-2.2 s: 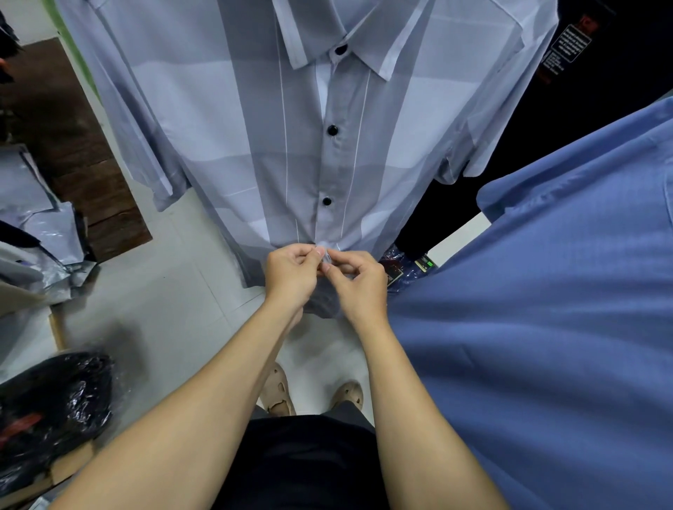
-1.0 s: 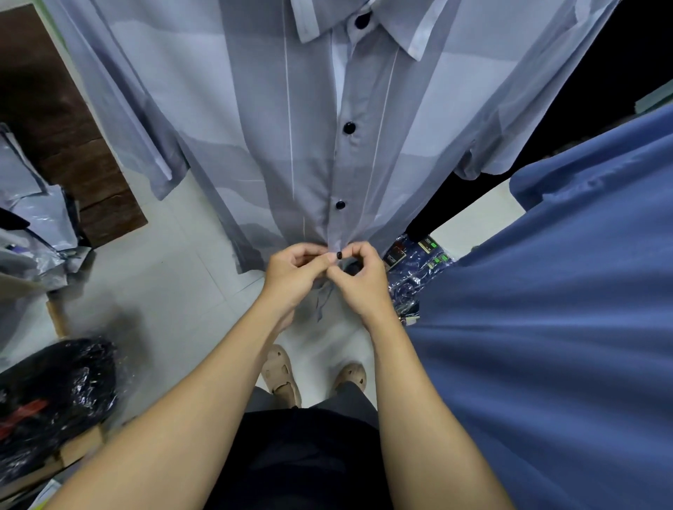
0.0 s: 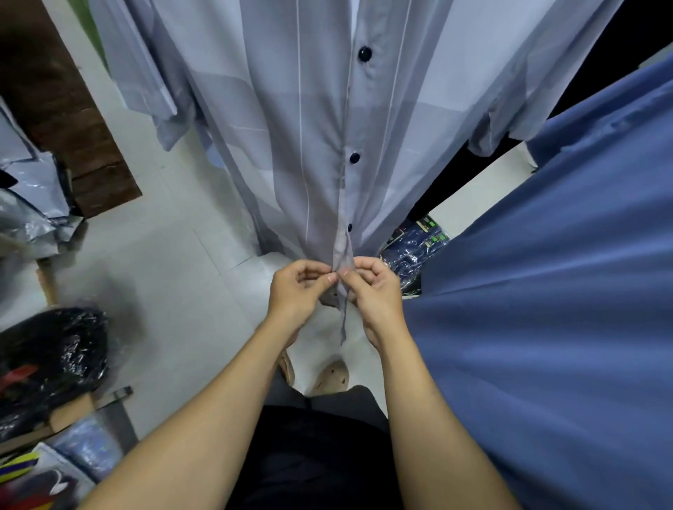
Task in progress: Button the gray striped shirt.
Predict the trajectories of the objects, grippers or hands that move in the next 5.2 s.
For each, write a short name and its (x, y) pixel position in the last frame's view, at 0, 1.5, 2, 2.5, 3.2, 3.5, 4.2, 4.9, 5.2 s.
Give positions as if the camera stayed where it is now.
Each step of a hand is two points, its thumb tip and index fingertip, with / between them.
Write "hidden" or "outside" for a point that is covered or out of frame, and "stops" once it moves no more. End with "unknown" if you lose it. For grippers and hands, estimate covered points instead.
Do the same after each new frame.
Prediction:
gray striped shirt on a hanger: (352, 126) (342, 124) (344, 124) (343, 123) (350, 137) (352, 146) (354, 148) (352, 139) (349, 138)
left hand: (336, 278)/(330, 271) (331, 281)/(334, 277) (340, 278)/(340, 278) (335, 276)/(335, 277) (346, 286)/(344, 281) (330, 316)/(333, 303) (330, 314)/(328, 307) (338, 310)/(336, 304) (334, 303)/(331, 300)
right hand: (341, 271)/(345, 266) (342, 288)/(339, 279) (340, 287)/(340, 282) (339, 283)/(340, 281) (333, 301)/(344, 292) (339, 303)/(346, 291) (349, 313)/(354, 309) (346, 317)/(346, 301) (345, 318)/(341, 298)

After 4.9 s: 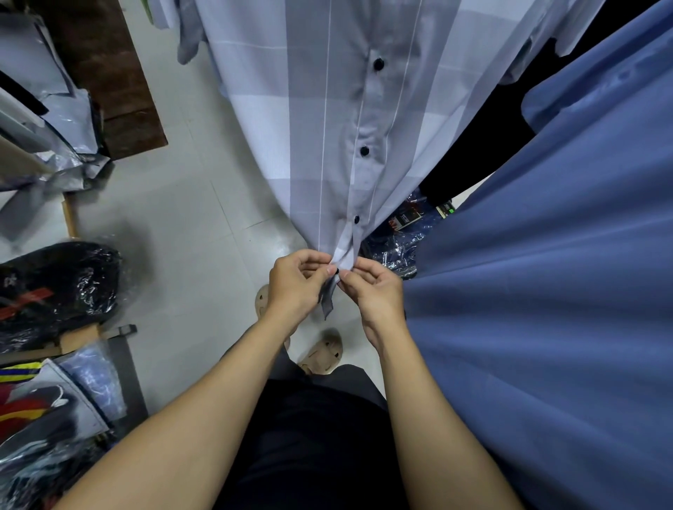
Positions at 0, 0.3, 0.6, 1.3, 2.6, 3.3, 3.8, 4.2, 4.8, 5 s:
gray striped shirt on a hanger: (373, 84) (371, 82) (371, 80) (367, 83) (369, 84) outside outside outside outside outside
left hand: (334, 267)/(332, 260) (331, 259)/(328, 255) (329, 257)/(330, 256) (335, 250)/(334, 254) (328, 244)/(318, 247) outside outside outside outside unknown
right hand: (341, 276)/(344, 261) (340, 276)/(339, 255) (338, 269)/(345, 255) (338, 259)/(354, 235) (340, 255)/(347, 251) outside outside outside outside unknown

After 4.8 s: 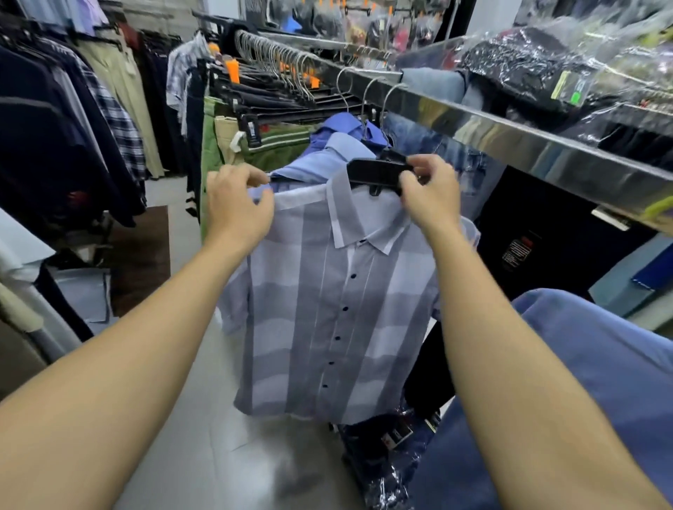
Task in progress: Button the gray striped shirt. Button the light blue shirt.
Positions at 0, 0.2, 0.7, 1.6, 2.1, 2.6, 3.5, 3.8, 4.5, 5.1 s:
gray striped shirt on a hanger: (339, 300) (335, 291) (324, 342) (454, 311) stops
light blue shirt on a hanger: (316, 163) (316, 163) (316, 163) (316, 163) (303, 250) (322, 248) (308, 258) (313, 258) (311, 258) (316, 250)
left hand: (260, 187)/(265, 182) (286, 162)/(293, 163) (368, 173)/(375, 176) (356, 148)/(366, 150) (270, 181)/(284, 182) (316, 206)/(324, 207) (305, 229)/(278, 244) (324, 177)/(295, 175) (341, 164)/(298, 173) (336, 162)/(297, 167)
right hand: (403, 174)/(405, 162) (358, 145)/(375, 161) (461, 189)/(479, 195) (462, 181)/(457, 177) (340, 137)/(348, 157) (354, 151)/(361, 162) (347, 140)/(370, 155) (356, 151)/(371, 153) (433, 262)/(421, 254) (433, 252)/(438, 250)

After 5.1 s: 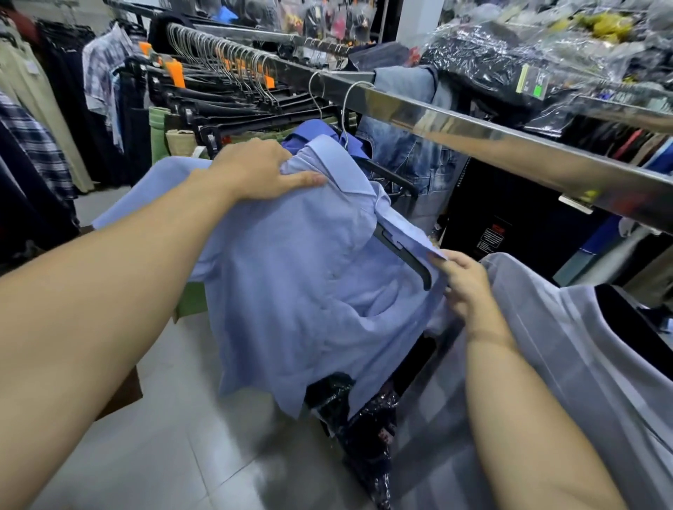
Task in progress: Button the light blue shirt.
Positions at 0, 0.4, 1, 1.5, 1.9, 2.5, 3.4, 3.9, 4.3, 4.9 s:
light blue shirt on a hanger: (310, 273) (318, 289) (307, 282) (324, 289) (332, 298) (328, 279) (336, 274) (324, 283) (327, 284) (329, 280)
left hand: (325, 178)/(277, 184) (303, 191)/(279, 185) (257, 211)/(243, 214) (218, 248)/(206, 237) (216, 246)/(200, 222) (311, 267)/(316, 252) (331, 266)/(334, 268) (325, 283)/(330, 283) (324, 282)/(332, 285) (334, 274)/(335, 284)
right hand: (427, 257)/(433, 255) (327, 353)/(340, 337) (373, 187)/(360, 183) (435, 242)/(433, 237) (438, 253)/(457, 231) (334, 265)/(353, 263) (347, 276)/(345, 276) (337, 285)/(332, 283) (335, 287)/(330, 284) (333, 284)/(337, 287)

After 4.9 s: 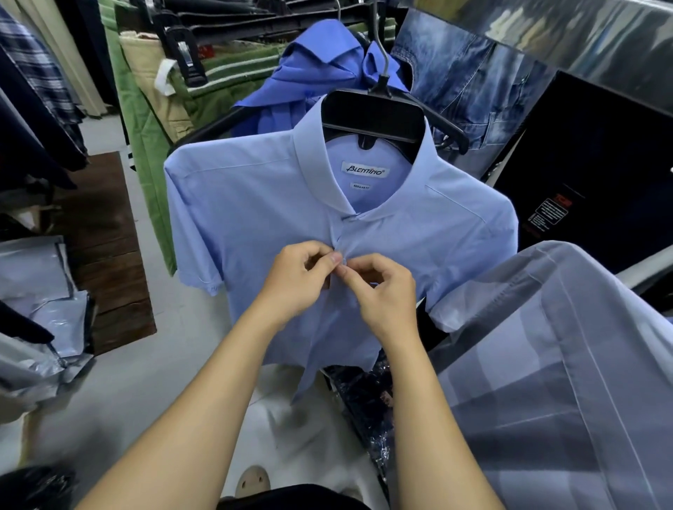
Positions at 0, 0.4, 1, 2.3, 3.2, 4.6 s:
left hand: (340, 254)/(341, 267) (334, 252)/(336, 265) (323, 302)/(329, 292) (336, 286)/(339, 291) (329, 299)/(336, 307) (322, 345)/(324, 333)
right hand: (339, 266)/(343, 271) (346, 268)/(341, 267) (345, 293)/(345, 282) (348, 310)/(346, 310) (338, 311)/(336, 310) (336, 342)/(335, 332)

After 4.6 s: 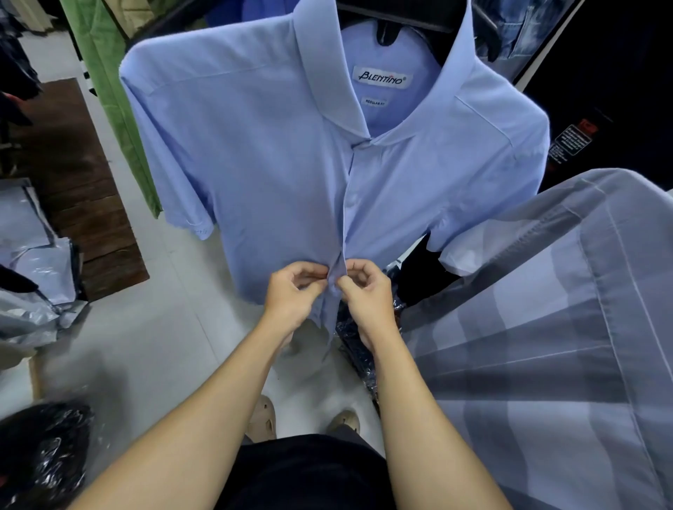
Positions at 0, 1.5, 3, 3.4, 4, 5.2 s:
left hand: (325, 285)/(327, 273) (332, 271)/(331, 269) (321, 319)/(321, 309) (319, 313)/(316, 310) (315, 316)/(312, 314) (318, 312)/(321, 315)
right hand: (340, 282)/(339, 272) (334, 275)/(332, 272) (332, 317)/(331, 304) (326, 323)/(329, 319) (322, 331)/(321, 316) (319, 321)/(328, 315)

